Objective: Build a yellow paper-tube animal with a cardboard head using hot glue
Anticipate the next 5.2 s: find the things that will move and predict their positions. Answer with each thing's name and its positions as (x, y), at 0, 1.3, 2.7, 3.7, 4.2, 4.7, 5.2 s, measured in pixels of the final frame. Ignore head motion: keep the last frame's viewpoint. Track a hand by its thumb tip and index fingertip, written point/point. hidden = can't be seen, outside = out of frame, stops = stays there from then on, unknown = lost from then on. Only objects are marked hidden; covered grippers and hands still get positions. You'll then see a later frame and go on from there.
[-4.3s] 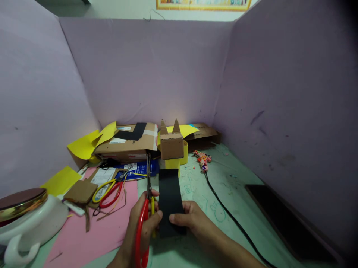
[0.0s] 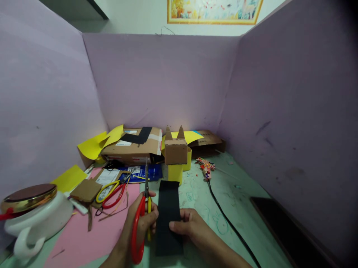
large red-and-yellow scissors: (146, 199) (144, 199) (145, 198) (139, 197) (138, 199) (137, 199) (149, 204)
black rectangular paper strip: (169, 217) (168, 216) (168, 216) (167, 230) (165, 232) (164, 231) (177, 243)
left hand: (160, 207)/(153, 194) (159, 207)/(151, 193) (160, 207)/(152, 194) (154, 200)/(147, 192) (153, 202)/(146, 190) (150, 203)/(146, 203) (162, 210)/(158, 197)
right hand: (166, 229)/(159, 224) (167, 228)/(161, 224) (168, 228)/(161, 224) (171, 241)/(167, 239) (168, 252)/(165, 245) (166, 246)/(168, 242) (173, 207)/(180, 219)

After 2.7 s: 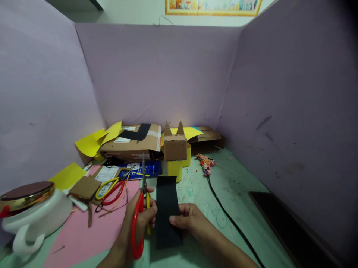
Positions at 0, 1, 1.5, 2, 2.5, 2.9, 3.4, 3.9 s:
large red-and-yellow scissors: (144, 194) (139, 193) (138, 195) (136, 195) (149, 200) stops
black rectangular paper strip: (168, 211) (167, 225) (164, 227) (164, 226) (177, 238) (175, 240) (171, 239) (170, 217)
left hand: (160, 203)/(151, 190) (153, 196)/(146, 188) (153, 198)/(145, 186) (150, 199)/(146, 199) (162, 206)/(157, 193) (163, 206)/(157, 193) (162, 205)/(156, 189) (161, 207)/(156, 195)
right hand: (168, 224)/(161, 219) (171, 236)/(167, 234) (168, 247)/(165, 240) (166, 240)/(168, 237) (173, 203)/(180, 214) (175, 205)/(178, 216) (174, 203)/(179, 214) (174, 202)/(176, 213)

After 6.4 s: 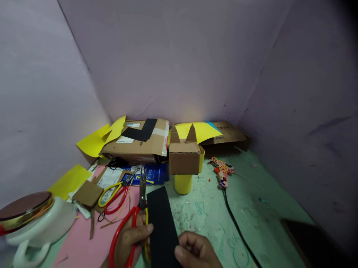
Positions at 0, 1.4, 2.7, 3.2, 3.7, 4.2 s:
large red-and-yellow scissors: (141, 210) (137, 218) (141, 217) (145, 219) (145, 220) (148, 223)
black rectangular paper strip: (163, 227) (162, 231) (168, 229) (172, 222) (171, 225) (173, 230)
left hand: (155, 224)/(152, 226) (155, 229)/(148, 207) (158, 233)/(153, 208) (160, 238)/(154, 210) (161, 240)/(156, 210) (162, 244)/(157, 212)

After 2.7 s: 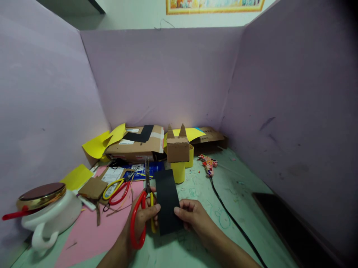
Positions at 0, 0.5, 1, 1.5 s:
left hand: (162, 202)/(155, 190) (163, 206)/(157, 191) (164, 206)/(158, 191) (165, 209)/(158, 193)
right hand: (173, 207)/(180, 216) (175, 203)/(183, 213) (175, 205)/(183, 214) (175, 213)/(171, 213)

